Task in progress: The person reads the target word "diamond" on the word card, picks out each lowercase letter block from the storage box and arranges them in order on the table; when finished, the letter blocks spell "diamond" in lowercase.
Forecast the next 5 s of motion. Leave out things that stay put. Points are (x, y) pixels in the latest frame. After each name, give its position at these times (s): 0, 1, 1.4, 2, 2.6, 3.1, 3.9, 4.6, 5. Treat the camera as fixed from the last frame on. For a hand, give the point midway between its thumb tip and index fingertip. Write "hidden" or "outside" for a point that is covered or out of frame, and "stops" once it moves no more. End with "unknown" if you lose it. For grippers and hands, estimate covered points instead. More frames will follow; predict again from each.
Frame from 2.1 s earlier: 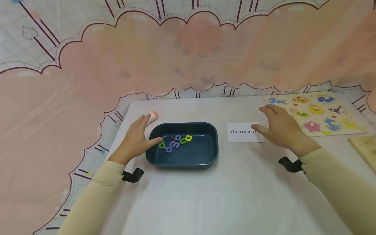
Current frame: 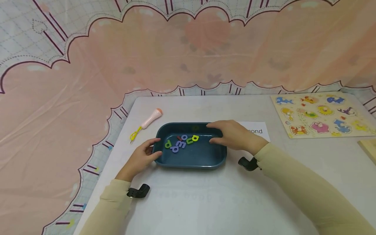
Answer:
right hand: (204, 134) (187, 135) (178, 135) (169, 142) (164, 144) (163, 142) (162, 143) (163, 143) (165, 137)

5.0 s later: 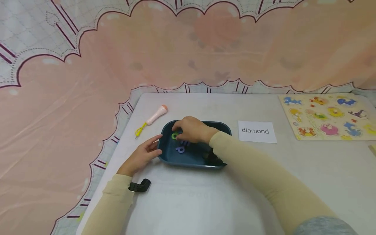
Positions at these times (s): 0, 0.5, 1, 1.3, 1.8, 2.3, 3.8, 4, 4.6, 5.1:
green letter d: (175, 136) (180, 129) (200, 125) (215, 126) (238, 128) (246, 135) (243, 143) stops
right hand: (170, 135) (176, 129) (197, 125) (212, 125) (235, 128) (242, 135) (239, 142) (239, 143) (241, 134) (233, 128)

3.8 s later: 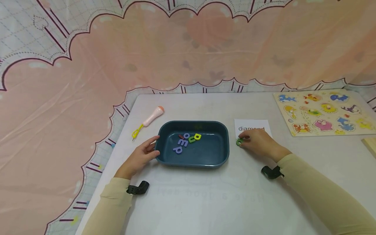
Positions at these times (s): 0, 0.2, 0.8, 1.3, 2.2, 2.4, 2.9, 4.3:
right hand: (236, 141) (235, 141) (237, 133) (229, 127) (192, 129) (187, 131) (179, 134) (176, 142)

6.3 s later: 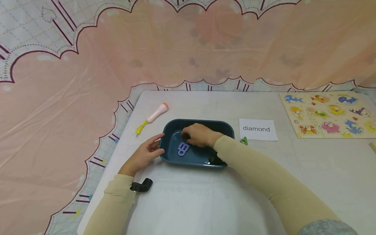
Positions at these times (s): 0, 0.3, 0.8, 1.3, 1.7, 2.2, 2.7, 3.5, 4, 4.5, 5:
dark red letter i: hidden hidden hidden hidden (195, 127) (219, 125) (244, 128) (252, 137) (250, 139) stops
right hand: (180, 139) (180, 139) (180, 138) (181, 134) (190, 130) (215, 128) (239, 130) (247, 138) stops

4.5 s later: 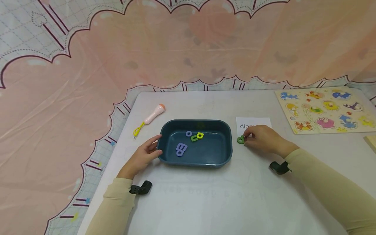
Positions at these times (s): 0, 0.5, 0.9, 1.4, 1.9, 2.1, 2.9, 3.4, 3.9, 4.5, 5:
right hand: (241, 140) (242, 139) (242, 138) (241, 138) (242, 139) (241, 138) (241, 138) (241, 134) (225, 127) (199, 135) (195, 138)

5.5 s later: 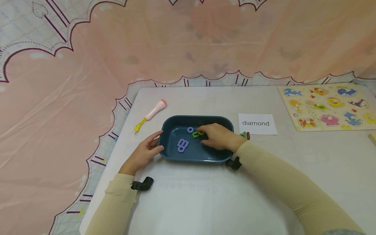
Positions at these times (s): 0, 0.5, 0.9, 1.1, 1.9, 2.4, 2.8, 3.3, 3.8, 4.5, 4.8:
yellow letter a: (201, 133) (205, 138) (203, 140) (203, 141) (212, 132) (238, 125) (251, 129) (254, 133) stops
right hand: (195, 136) (197, 137) (198, 139) (198, 139) (209, 132) (235, 126) (248, 130) (250, 134) stops

